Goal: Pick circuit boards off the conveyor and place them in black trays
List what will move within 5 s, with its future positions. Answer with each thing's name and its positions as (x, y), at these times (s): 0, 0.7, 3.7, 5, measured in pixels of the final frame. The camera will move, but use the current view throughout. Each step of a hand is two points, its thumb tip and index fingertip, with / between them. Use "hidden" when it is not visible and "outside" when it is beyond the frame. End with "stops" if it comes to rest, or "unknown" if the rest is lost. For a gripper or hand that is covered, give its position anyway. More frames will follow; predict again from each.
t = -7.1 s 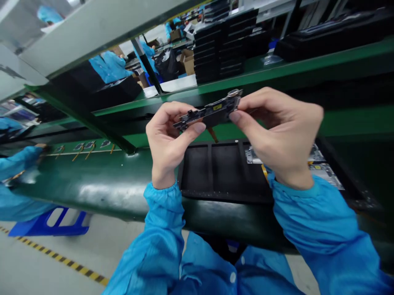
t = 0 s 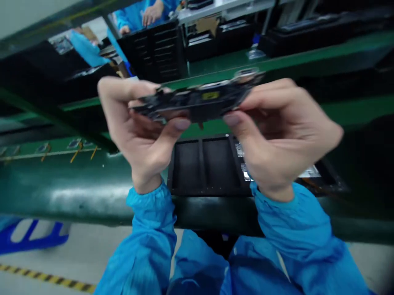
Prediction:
circuit board with orange ribbon cables: (197, 100) (215, 91) (215, 148) (215, 148)
circuit board with orange ribbon cables: (90, 143) (90, 143) (90, 143) (114, 136)
left hand: (193, 120)/(146, 93) (203, 107)/(185, 100) (261, 174)/(265, 162) (127, 139)/(122, 137)
right hand: (223, 109)/(230, 112) (228, 96)/(237, 96) outside (168, 280)/(170, 270)

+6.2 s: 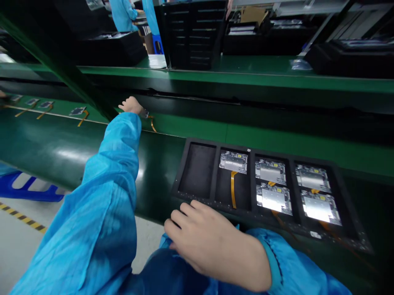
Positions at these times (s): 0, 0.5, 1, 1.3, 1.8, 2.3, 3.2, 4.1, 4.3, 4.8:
circuit board with orange ribbon cables: hidden (184, 110) hidden (320, 143) hidden hidden hidden hidden hidden (273, 207)
right hand: (173, 244)/(173, 233) (234, 169)/(231, 154) (294, 150)/(301, 156) (302, 143)/(311, 149) (313, 138)/(309, 141) (318, 138)/(307, 144) (299, 141)/(294, 144) (304, 138)/(293, 149) (295, 141)/(292, 138) unknown

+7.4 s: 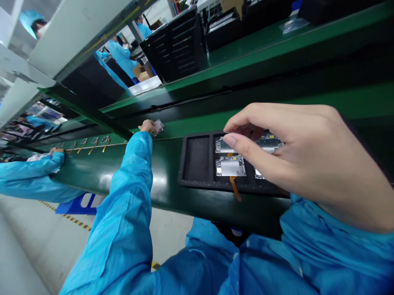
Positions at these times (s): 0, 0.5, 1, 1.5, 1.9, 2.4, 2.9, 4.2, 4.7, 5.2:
circuit board with orange ribbon cables: (156, 127) (165, 98) (185, 100) (193, 103) (197, 105) (199, 108) (201, 104) (201, 148) (198, 146) (198, 146)
circuit board with orange ribbon cables: (137, 137) (137, 137) (137, 137) (137, 137) (137, 137) (137, 137) (137, 137) (137, 137) (137, 137) (147, 134)
left hand: (158, 133)/(155, 128) (168, 99)/(162, 99) (199, 110)/(194, 102) (206, 114)/(198, 109) (208, 114)/(195, 113) (212, 115)/(193, 117) (208, 114)/(198, 109) (195, 158)/(196, 150) (178, 140)/(179, 137) (148, 135)/(147, 136)
right hand: (230, 136)/(231, 143) (216, 133)/(219, 139) (222, 106)/(222, 96) (220, 98)/(230, 98) (225, 99)/(222, 105) (231, 102)/(227, 110) (229, 100)/(231, 108) unknown

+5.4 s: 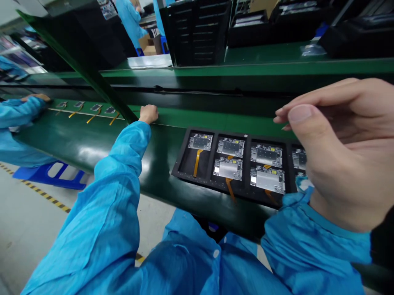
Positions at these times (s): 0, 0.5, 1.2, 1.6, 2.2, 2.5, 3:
circuit board with orange ribbon cables: (154, 116) (155, 110) (187, 86) hidden hidden hidden hidden
left hand: (159, 113)/(155, 113) (164, 109)/(150, 106) (182, 85)/(168, 78) (222, 95)/(198, 76) (234, 115)/(225, 90) (226, 109)/(219, 107) (211, 113)/(204, 101)
right hand: (289, 108)/(285, 116) (295, 98)/(283, 116) (260, 111)/(255, 113) (256, 105)/(258, 93) (264, 101)/(261, 108) (263, 92)/(258, 101) (247, 109)/(252, 111)

